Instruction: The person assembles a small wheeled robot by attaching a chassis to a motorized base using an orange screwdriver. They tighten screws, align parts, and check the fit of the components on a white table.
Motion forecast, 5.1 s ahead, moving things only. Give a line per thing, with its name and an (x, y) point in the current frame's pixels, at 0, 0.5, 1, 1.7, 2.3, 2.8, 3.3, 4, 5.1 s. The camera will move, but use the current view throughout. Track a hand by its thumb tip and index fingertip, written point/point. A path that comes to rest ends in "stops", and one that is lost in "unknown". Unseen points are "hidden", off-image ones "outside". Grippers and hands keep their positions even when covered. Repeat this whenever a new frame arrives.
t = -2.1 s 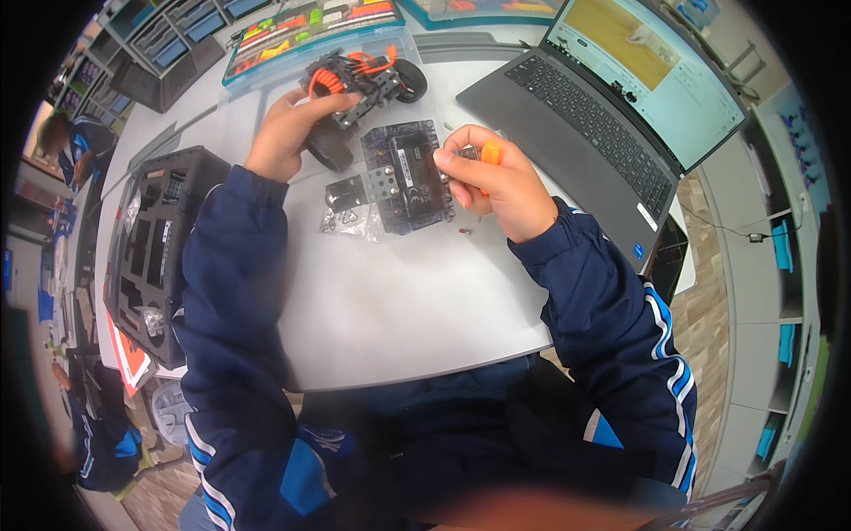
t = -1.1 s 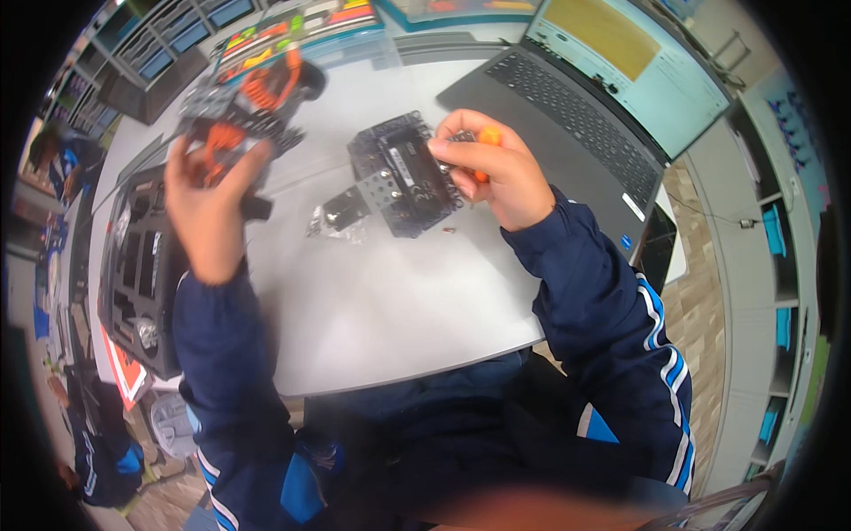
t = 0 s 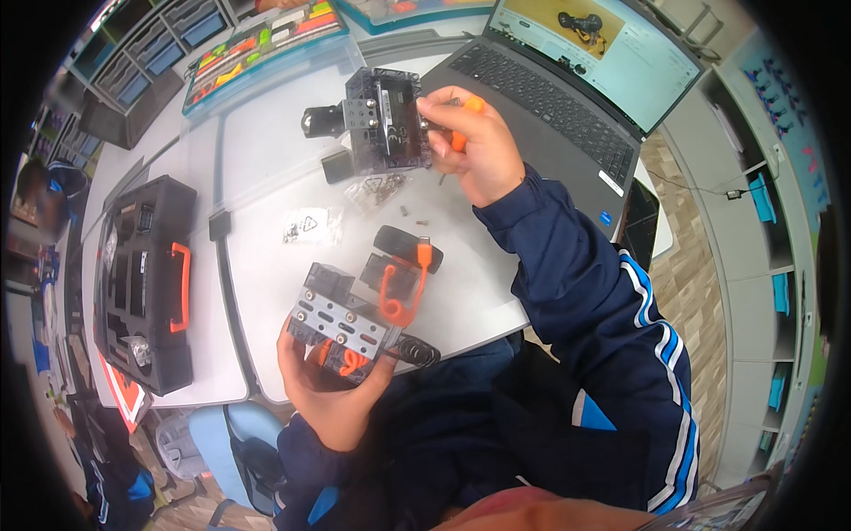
wheeled robot base with orange cables: (362, 311) (354, 295) (369, 299) (366, 318) (365, 332) (366, 330) (363, 322) (359, 309) (353, 307)
translucent black controller module with metal bracket: (387, 119) (377, 116) (317, 183) (286, 263) (293, 266) (291, 264) (286, 265) (276, 270) (267, 272)
orange screwdriver: (467, 117) (469, 132) (434, 233) (387, 303) (391, 311) (382, 309) (376, 299) (453, 330) (507, 134)
left hand: (387, 358)/(302, 305) (384, 338)/(308, 301) (397, 342)/(323, 292) (275, 316)/(307, 257) (257, 337)/(311, 249) (243, 322)/(299, 244) (241, 322)/(294, 243) (235, 331)/(293, 238) (222, 331)/(274, 248)
right hand: (425, 101)/(429, 108) (411, 109)/(426, 110) (364, 210)/(387, 177) (347, 270)/(338, 252) (358, 276)/(341, 266) (362, 275)/(343, 263) (379, 268)/(344, 237) (394, 336)/(392, 283) (503, 128)/(522, 131)

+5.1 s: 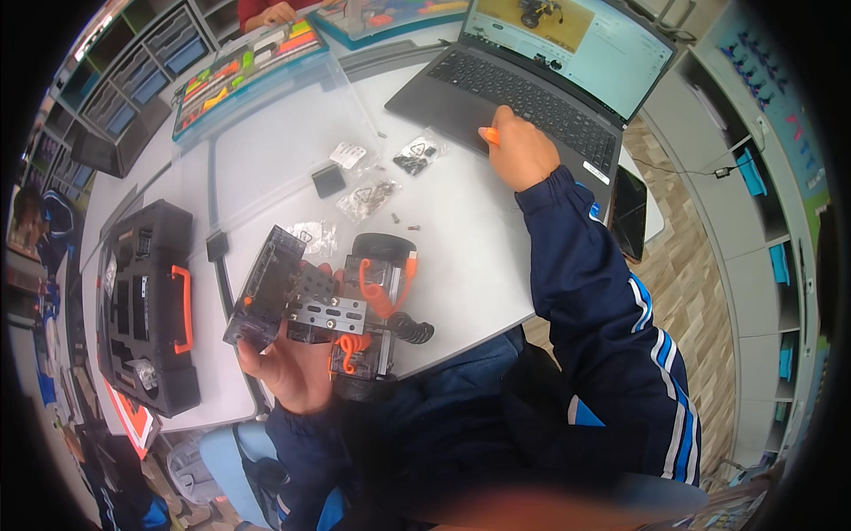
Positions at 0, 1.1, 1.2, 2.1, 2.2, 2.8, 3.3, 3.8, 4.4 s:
wheeled robot base with orange cables: (352, 316) (362, 303) (360, 302) (357, 315) (358, 314) (364, 315) (378, 311) (346, 318) (338, 320)
translucent black controller module with metal bracket: (266, 287) (268, 277) (268, 279) (253, 300) (251, 297) (247, 308) (224, 324) (279, 177) (403, 276)
orange screwdriver: (489, 135) (459, 320) (473, 306) (266, 265) (265, 265) (229, 274) (210, 272) (309, 269) (457, 267)
left hand: (225, 347)/(272, 264) (235, 336)/(277, 264) (231, 338)/(277, 262) (193, 347)/(260, 238) (197, 343)/(263, 240) (192, 337)/(250, 237) (200, 333)/(276, 238) (345, 341)/(301, 249) (340, 318)/(288, 249)
right hand: (485, 130)/(504, 132) (416, 348)/(412, 302) (428, 343)/(428, 303) (284, 253)/(207, 323) (283, 263)/(201, 323) (328, 294)/(178, 346) (308, 311)/(167, 318) (234, 214)/(264, 155) (436, 328)/(375, 205)

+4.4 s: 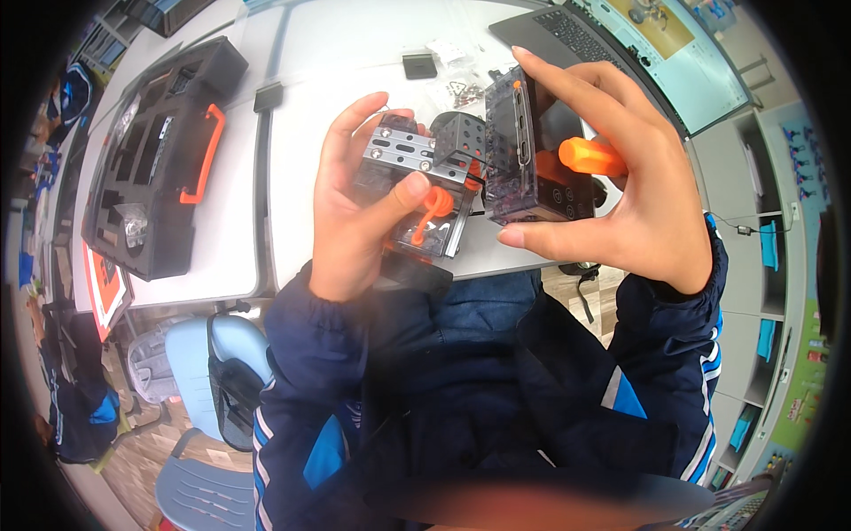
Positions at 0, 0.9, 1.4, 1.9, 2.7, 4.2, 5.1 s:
wheeled robot base with orange cables: (420, 183) (424, 184) (444, 181) (473, 169) (456, 163) (479, 161) (466, 168)
translucent black controller module with metal bracket: (529, 149) (528, 197) (550, 201) (563, 207) (551, 211) (568, 201) (541, 206)
orange screwdriver: (589, 157) (565, 222) (592, 212) (600, 222) (584, 227) (604, 210) (576, 215)
left hand: (434, 175)/(383, 97) (435, 178)/(385, 102) (445, 216)/(452, 122) (471, 191)/(466, 156) (464, 156)/(443, 153) (468, 199)/(480, 162) (472, 200)/(450, 107)
right hand: (536, 217)/(530, 71) (490, 264)/(556, 135) (527, 258)/(568, 143) (541, 261)/(580, 154) (522, 274)/(565, 160) (562, 250)/(576, 151) (523, 269)/(547, 146)

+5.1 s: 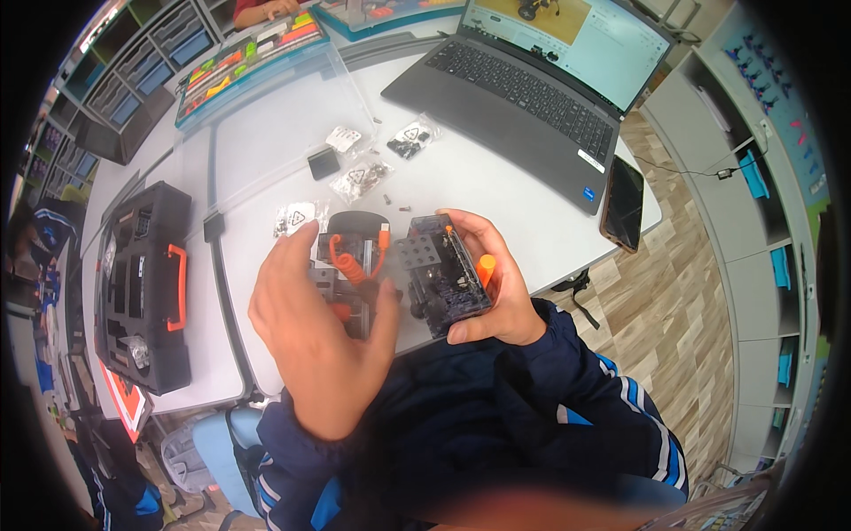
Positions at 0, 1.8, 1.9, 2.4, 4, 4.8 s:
wheeled robot base with orange cables: (351, 272) (329, 291) (330, 290) (328, 289) hidden hidden
translucent black controller module with metal bracket: (447, 273) (470, 142) (476, 138) (483, 140) (484, 140) (490, 138)
orange screwdriver: (485, 269) (495, 125) (501, 121) (509, 122) (511, 122) (516, 120)
left hand: (373, 293)/(314, 230) (340, 331)/(260, 262) stops
right hand: (440, 339)/(444, 208) (452, 137)/(475, 128) (457, 132)/(476, 123) (467, 128)/(483, 123) (470, 129)/(487, 123) (477, 123)/(484, 114)

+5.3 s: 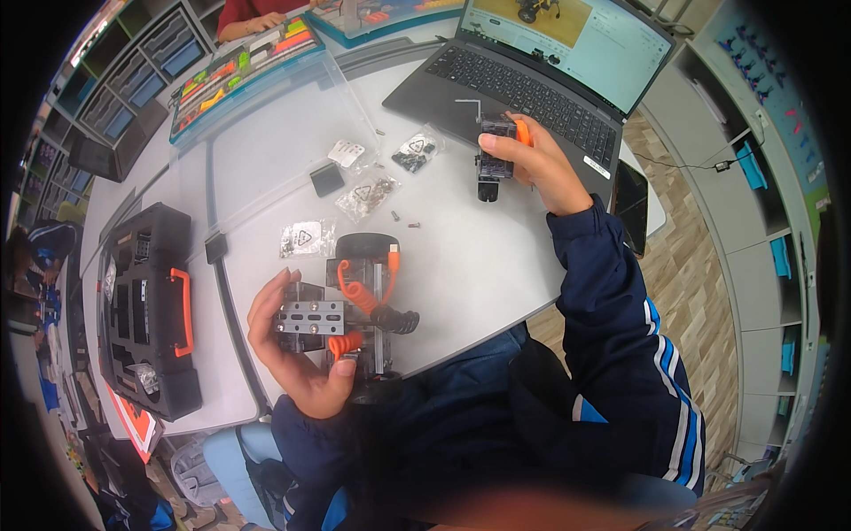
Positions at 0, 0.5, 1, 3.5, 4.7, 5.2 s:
translucent black controller module with metal bracket: (496, 150) (497, 149) (498, 149) (499, 150) (243, 217) (446, 320)
orange screwdriver: (523, 131) (524, 131) (525, 130) (525, 131) (255, 153) (505, 289)

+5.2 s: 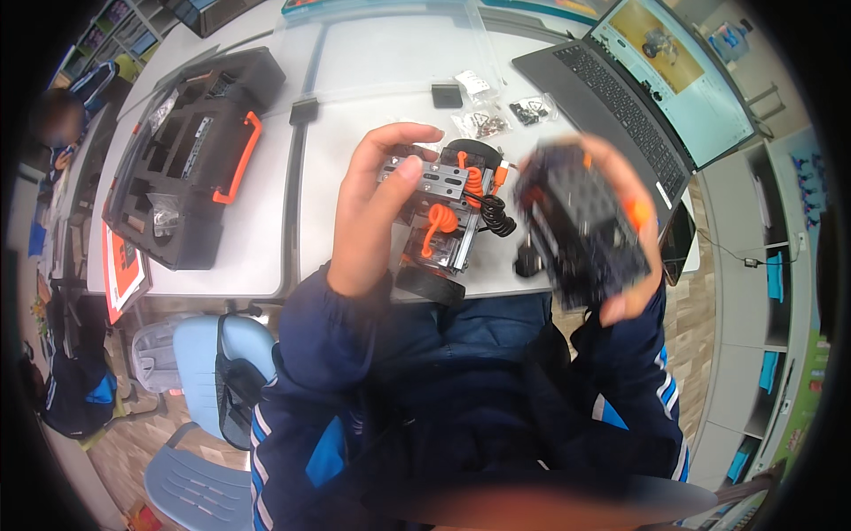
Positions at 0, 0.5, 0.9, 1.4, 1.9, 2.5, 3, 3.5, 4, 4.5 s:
wheeled robot base with orange cables: (441, 212) (449, 217) (460, 216) (463, 209) (462, 212) (463, 211) (471, 201) (471, 205) (472, 209) (468, 217)
translucent black controller module with metal bracket: (580, 226) (536, 252) (523, 235) (522, 235) (519, 234) (517, 231) (526, 212) (528, 212) (535, 210) (535, 210)
orange screwdriver: (638, 214) (576, 271) (558, 259) (560, 256) (555, 251) (555, 246) (566, 225) (567, 223) stops
left hand: (408, 157)/(425, 130) (447, 173)/(458, 163) (458, 180)/(464, 169) (481, 239)/(479, 185) (452, 246)/(467, 193) (444, 237)/(465, 190) (468, 225)/(473, 180) (468, 174)/(482, 184) (481, 178)/(476, 190) (477, 179)/(472, 192)
right hand: (611, 326)/(553, 136) (510, 314)/(546, 188) (486, 286)/(545, 173) (485, 292)/(538, 173) (479, 295)/(534, 171) (483, 293)/(532, 166) (498, 279)/(531, 149) (502, 281)/(533, 149) (511, 296)/(537, 152) (518, 304)/(536, 150)

